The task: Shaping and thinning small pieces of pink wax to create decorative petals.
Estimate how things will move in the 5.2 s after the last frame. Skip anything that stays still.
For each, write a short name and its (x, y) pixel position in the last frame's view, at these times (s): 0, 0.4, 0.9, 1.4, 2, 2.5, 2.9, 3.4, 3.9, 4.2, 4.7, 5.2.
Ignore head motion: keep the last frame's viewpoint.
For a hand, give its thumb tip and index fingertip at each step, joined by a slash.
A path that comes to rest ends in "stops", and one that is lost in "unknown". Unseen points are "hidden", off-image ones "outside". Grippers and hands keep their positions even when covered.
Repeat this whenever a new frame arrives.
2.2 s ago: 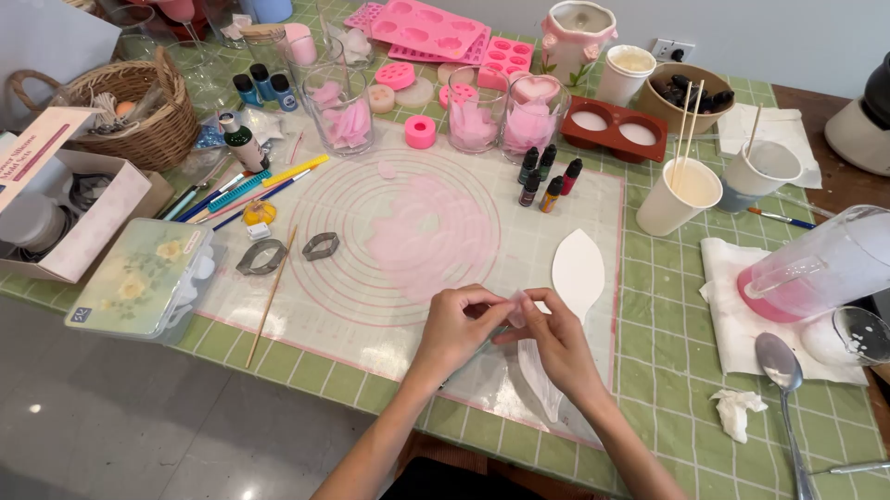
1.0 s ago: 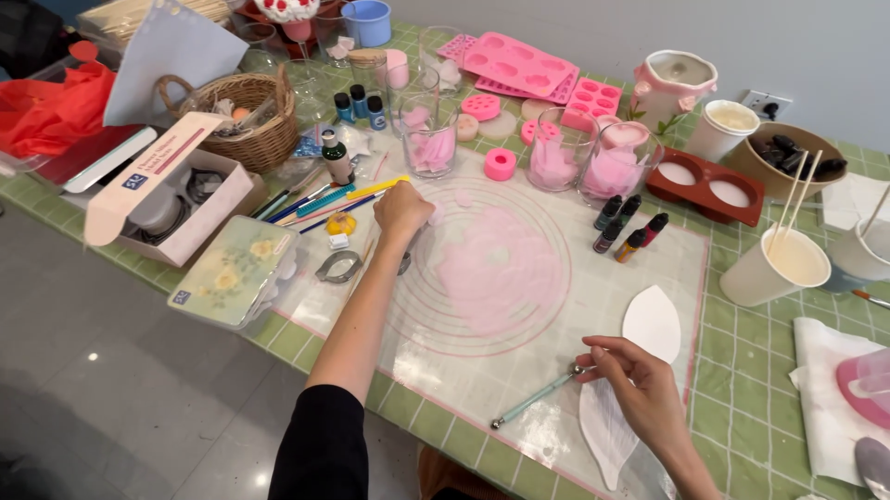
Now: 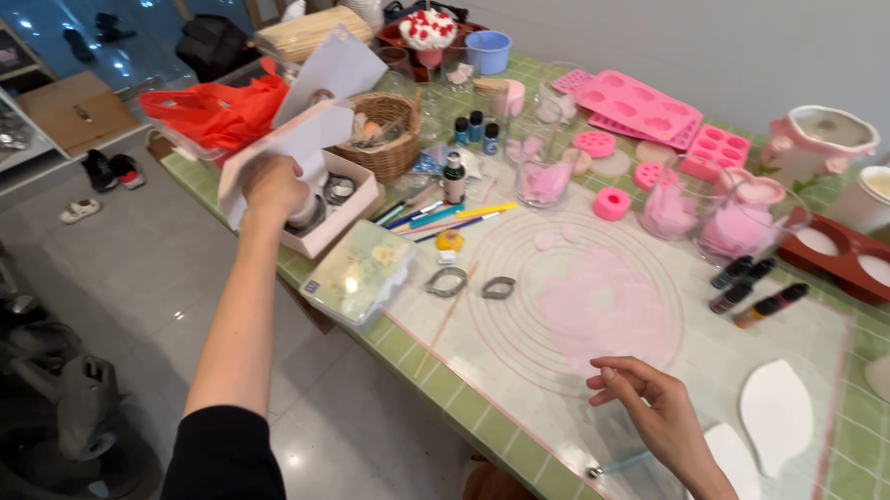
white oval petal mold half with hollow face: (306, 212) (319, 175) (652, 382) (747, 470) (765, 460) (770, 463) (769, 463) (767, 461) (774, 462) (771, 459) (772, 457) (787, 467)
white oval petal mold half with flat back: (299, 206) (314, 167) (625, 385) (543, 376) (539, 381) stops
left hand: (299, 189)/(297, 175) (328, 164)/(315, 164) (638, 424)/(613, 367) (537, 356)/(532, 324) (595, 367)/(600, 359) (607, 377)/(596, 359) (593, 350)/(590, 348) (613, 297)/(612, 275) (577, 302)/(596, 285) (551, 361)/(547, 354) (562, 365)/(556, 346) (565, 357)/(558, 346)
right hand: (609, 376)/(594, 366) (589, 367)/(575, 357) (657, 387)/(638, 353) (761, 436)/(714, 420) (777, 433)/(726, 414) (776, 434)/(724, 413) (773, 436)/(723, 413) (774, 435)/(723, 413) (781, 435)/(726, 410) (787, 440)/(736, 410) stops

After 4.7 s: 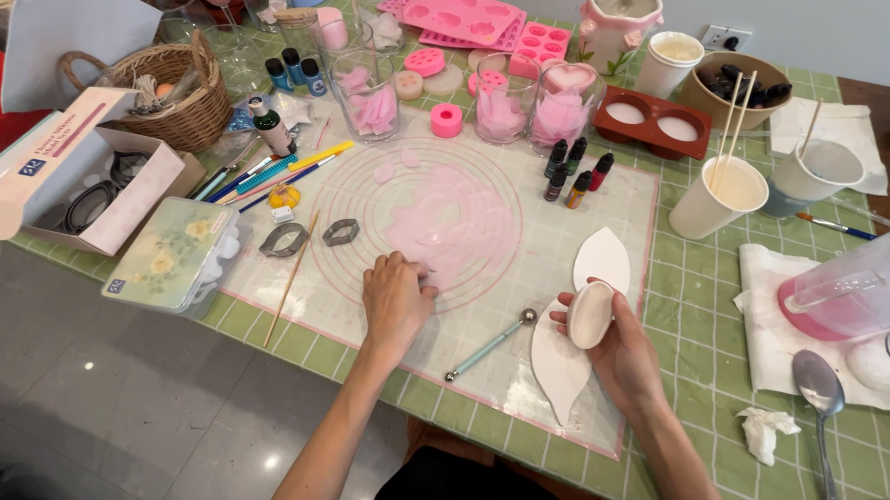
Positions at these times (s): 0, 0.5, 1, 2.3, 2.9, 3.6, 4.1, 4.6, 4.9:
left hand: (434, 293)/(425, 277) (433, 284)/(424, 277) (431, 295)/(427, 284) (590, 320)/(590, 312) (586, 316)/(580, 311) (584, 320)/(580, 308) (581, 318)/(570, 308) (579, 320)/(581, 310) (579, 317)/(579, 312)
right hand: (622, 294)/(585, 282) (624, 296)/(586, 281) (623, 296)/(584, 284) (629, 301)/(592, 282) (614, 308)/(592, 283) (602, 318)/(590, 285) stops

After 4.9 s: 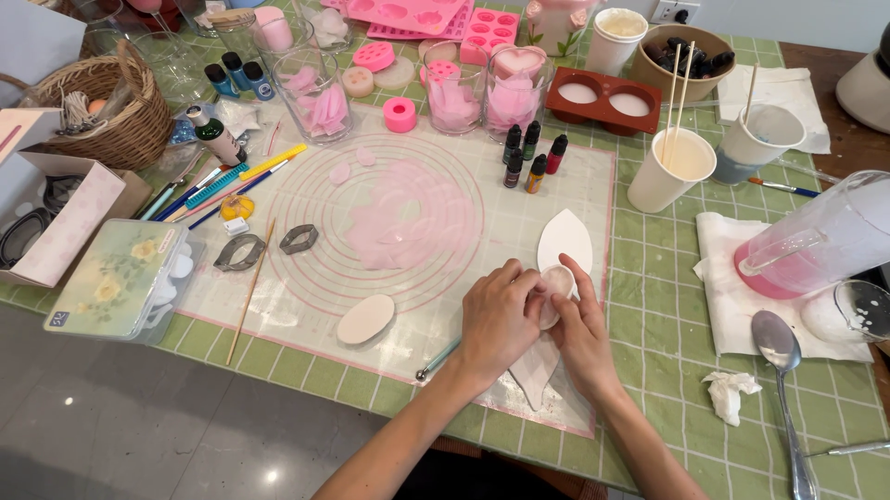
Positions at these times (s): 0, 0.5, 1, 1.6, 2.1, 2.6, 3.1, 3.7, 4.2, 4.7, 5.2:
white oval petal mold half with hollow face: (555, 292) (556, 295) (546, 295) (557, 296) (559, 290) (573, 292) (570, 299) (558, 245) (541, 250) (551, 242) (539, 249)
white oval petal mold half with flat back: (366, 319) (366, 319) (379, 299) (541, 278) (553, 279) (574, 283) (570, 289) (563, 238) (545, 243) (557, 235) (545, 244)
left hand: (539, 298)/(538, 293) (538, 298)/(531, 291) (392, 318)/(375, 277) (558, 285)/(551, 253) (572, 304)/(550, 261) (563, 262)/(555, 243) (584, 301)/(588, 278) (579, 239)/(576, 226) (547, 231)/(555, 224) (553, 238)/(556, 228) (553, 246)/(556, 244)
right hand: (559, 299)/(561, 258) (555, 297)/(553, 262) (574, 279)/(548, 258) (588, 276)/(545, 262) (592, 280)/(549, 274) (563, 293)/(559, 261) (550, 314)/(566, 283) (561, 261)/(576, 231) (547, 263)/(565, 230) (560, 262)/(579, 229) (589, 245)/(595, 214)

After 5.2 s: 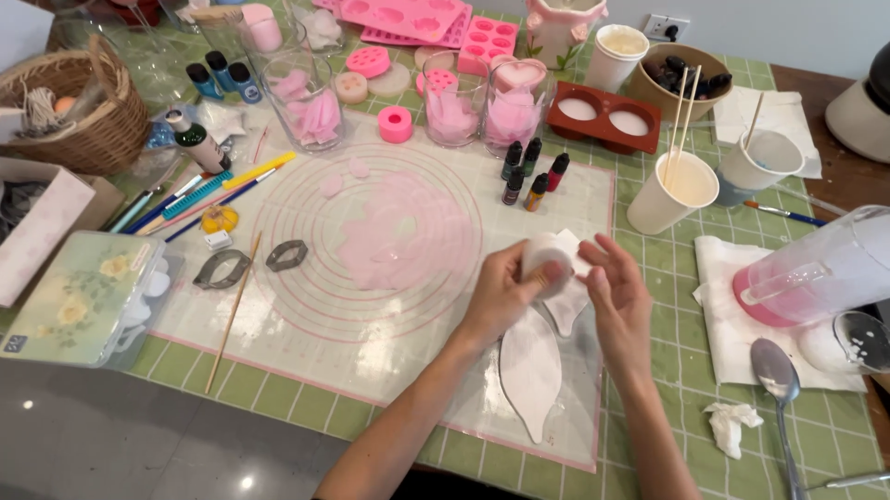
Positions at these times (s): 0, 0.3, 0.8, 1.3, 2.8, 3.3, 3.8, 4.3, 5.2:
white oval petal mold half with hollow face: (544, 269) (565, 284) (578, 282) (597, 279) (574, 282) (582, 283) (569, 270) (592, 266) (557, 272)
white oval petal mold half with flat back: (549, 264) (563, 274) (578, 272) (596, 267) (573, 273) (576, 274) (557, 269) (528, 233) hidden
thin pink wax petal: hidden hidden hidden hidden hidden hidden hidden (588, 273) (554, 275)
left hand: (559, 268)/(560, 265) (585, 294)/(580, 287) (574, 292)/(576, 270) (593, 303)/(580, 276) (575, 292)/(560, 284) (576, 299)/(560, 250) (567, 294)/(557, 259) (533, 253)/(527, 237) (534, 256)/(533, 254)
right hand: (595, 267)/(600, 234) (594, 274)/(564, 266) (591, 282)/(578, 263) (616, 275)/(588, 255) (593, 276)/(567, 264) (603, 270)/(578, 262) (585, 274)/(571, 266) (625, 262)/(584, 248) (582, 277)/(571, 257)

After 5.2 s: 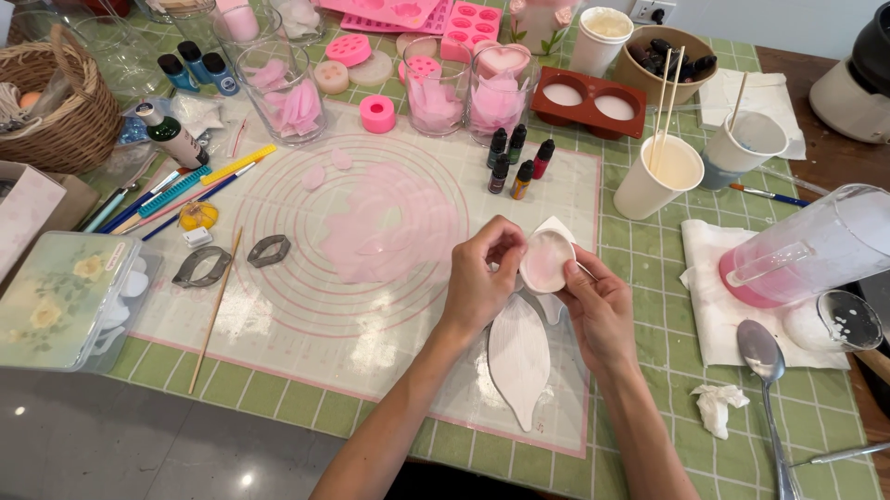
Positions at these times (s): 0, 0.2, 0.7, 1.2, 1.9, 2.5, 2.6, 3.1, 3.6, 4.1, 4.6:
white oval petal mold half with hollow face: (547, 261) (542, 266) (550, 263) (554, 255) (544, 327) (554, 321) (557, 323) (562, 320) (549, 321) (547, 326) (538, 333)
thin pink wax petal: (544, 264) (538, 270) (543, 264) (545, 257) (535, 264) (553, 255) (548, 259) (554, 259) (481, 249) (284, 171) (355, 143)
left hand: (523, 245)/(522, 244) (524, 249)/(527, 244) (526, 263)/(537, 252) (534, 260)/(526, 258) (538, 246)/(523, 259) (545, 259)/(539, 258) (544, 258)/(538, 257) (534, 242)/(542, 249) (483, 241)/(479, 242) (280, 175)/(280, 170) (349, 146)/(350, 136)
right hand: (572, 265)/(560, 245) (561, 271)/(560, 248) (554, 276)/(564, 248) (557, 269)/(567, 245) (536, 281)/(535, 266) (558, 270)/(546, 269) (568, 268)/(553, 260) (573, 266)/(554, 266) (554, 267)/(535, 263) (547, 271)/(528, 271) (538, 282)/(522, 281)

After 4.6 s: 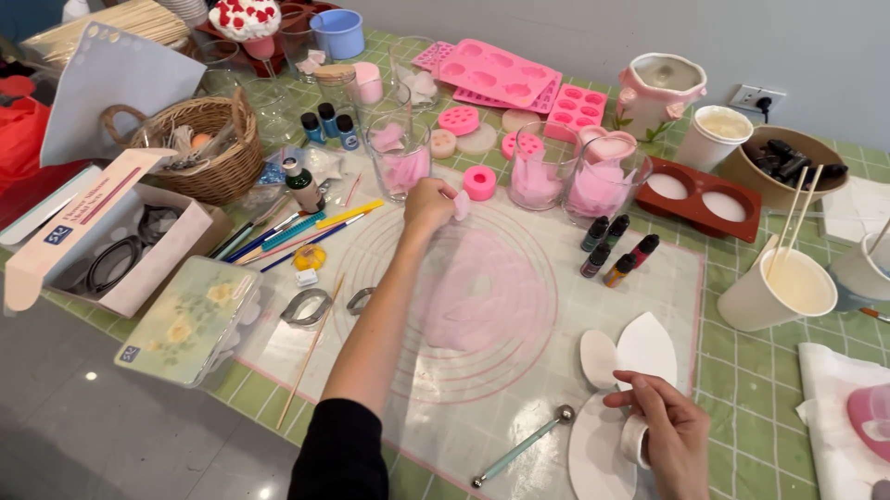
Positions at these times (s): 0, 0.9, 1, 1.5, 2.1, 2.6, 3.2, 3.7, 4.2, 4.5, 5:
white oval petal mold half with hollow face: (636, 440) (639, 444) (639, 446) (641, 451) (645, 457) (660, 465) (649, 457) (641, 453) (637, 454) (633, 461) (653, 445)
thin pink wax petal: (460, 206) (447, 216) (446, 218) (514, 262) (649, 351) (645, 382) (635, 377) (625, 367) (624, 368) (624, 360) (645, 365)
left hand: (455, 208)/(457, 198) (444, 204)/(439, 201) (444, 206)/(439, 203) (460, 200)/(453, 195) (642, 344)/(637, 336) (643, 371)/(659, 368) (630, 357)/(643, 357) (625, 352)/(633, 349) (624, 353)/(627, 352) (616, 336)/(621, 336) (628, 355)/(633, 347)
right hand: (642, 382)/(621, 376) (646, 386)/(623, 380) (647, 387)/(623, 381) (616, 402)/(612, 389) (665, 391)/(651, 352) (654, 390)/(618, 386) (642, 385)/(608, 379) (643, 385)/(620, 375) (640, 385)/(617, 375) (619, 395)/(607, 377) (664, 380)/(641, 370)

